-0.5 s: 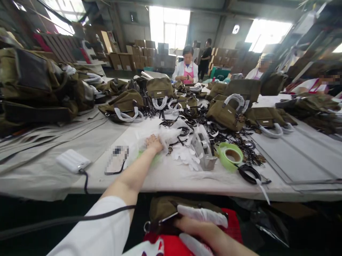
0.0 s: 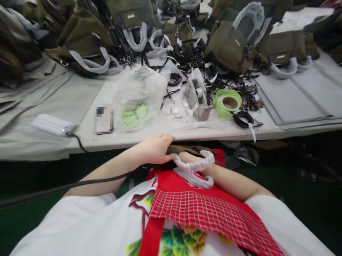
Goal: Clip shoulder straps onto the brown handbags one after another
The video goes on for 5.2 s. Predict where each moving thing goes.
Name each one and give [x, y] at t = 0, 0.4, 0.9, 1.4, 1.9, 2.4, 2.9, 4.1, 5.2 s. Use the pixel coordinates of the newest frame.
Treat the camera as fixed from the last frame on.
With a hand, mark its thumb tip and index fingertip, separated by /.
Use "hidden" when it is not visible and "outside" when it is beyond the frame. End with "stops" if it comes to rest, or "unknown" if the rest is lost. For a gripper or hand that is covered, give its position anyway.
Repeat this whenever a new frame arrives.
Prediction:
olive-brown handbag with white-wrapped handles: [181, 155] [179, 155] [175, 150] [182, 154] [185, 154] [189, 155] [183, 150] [174, 148] [174, 147]
left hand: [175, 156]/[176, 142] [170, 142]/[170, 143] [170, 132]/[166, 137] [189, 138]/[185, 142] [187, 135]/[182, 141] [179, 151]/[184, 149] [181, 146]/[183, 145] [167, 135]/[174, 133] [166, 137]/[171, 134]

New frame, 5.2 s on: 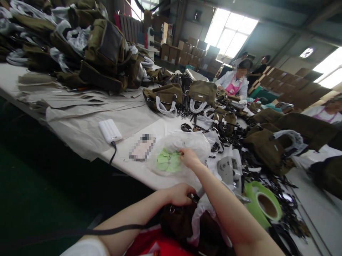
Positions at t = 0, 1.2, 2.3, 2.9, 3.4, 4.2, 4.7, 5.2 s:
olive-brown handbag with white-wrapped handles: [190, 222] [184, 226] [184, 226] [195, 229] [193, 233] [193, 230] [192, 233] [190, 228]
small green packet: hidden [188, 184] [195, 186] [208, 222] hidden hidden hidden hidden
small green packet: hidden [180, 177] [182, 182] [187, 185] stops
left hand: [192, 207]/[197, 205] [189, 182]/[187, 178] [197, 194]/[193, 182] [202, 210]/[197, 215] [202, 216]/[199, 220] [202, 218]/[200, 222] [202, 216]/[198, 221] [200, 215]/[197, 219]
right hand: [181, 158]/[179, 154] [189, 182]/[187, 184] [197, 185]/[193, 190] [212, 229]/[206, 224] [201, 229]/[194, 226] [196, 229]/[191, 225] [202, 231]/[196, 227] [202, 234]/[198, 230]

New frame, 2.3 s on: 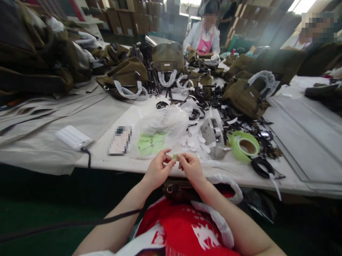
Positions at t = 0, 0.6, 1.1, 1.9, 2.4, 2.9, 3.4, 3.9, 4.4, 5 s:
olive-brown handbag with white-wrapped handles: [183, 191] [191, 188] [191, 192] [191, 190] [190, 193] [187, 189] [190, 194] [189, 197] [204, 196] [199, 198]
small green packet: [176, 157] [196, 180] hidden hidden hidden hidden hidden hidden hidden hidden
left hand: [178, 163]/[174, 154] [190, 173]/[187, 178] [191, 178]/[189, 182] [191, 179]/[190, 183] [190, 178]/[189, 183] [188, 178]/[188, 182] [192, 183]/[191, 187] [190, 188]/[193, 185] [206, 196]/[208, 196] [218, 182]/[213, 188]
right hand: [177, 156]/[176, 161] [200, 184]/[194, 183] [193, 187]/[188, 188] [190, 189]/[186, 187] [194, 189]/[190, 187] [195, 191]/[192, 189] [196, 187]/[191, 192] [185, 199]/[180, 205] [211, 190]/[213, 206] [207, 189]/[205, 197]

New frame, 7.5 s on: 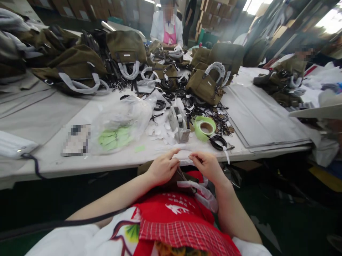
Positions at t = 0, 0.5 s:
right hand: [190, 158]/[188, 159] [193, 157]/[188, 150]

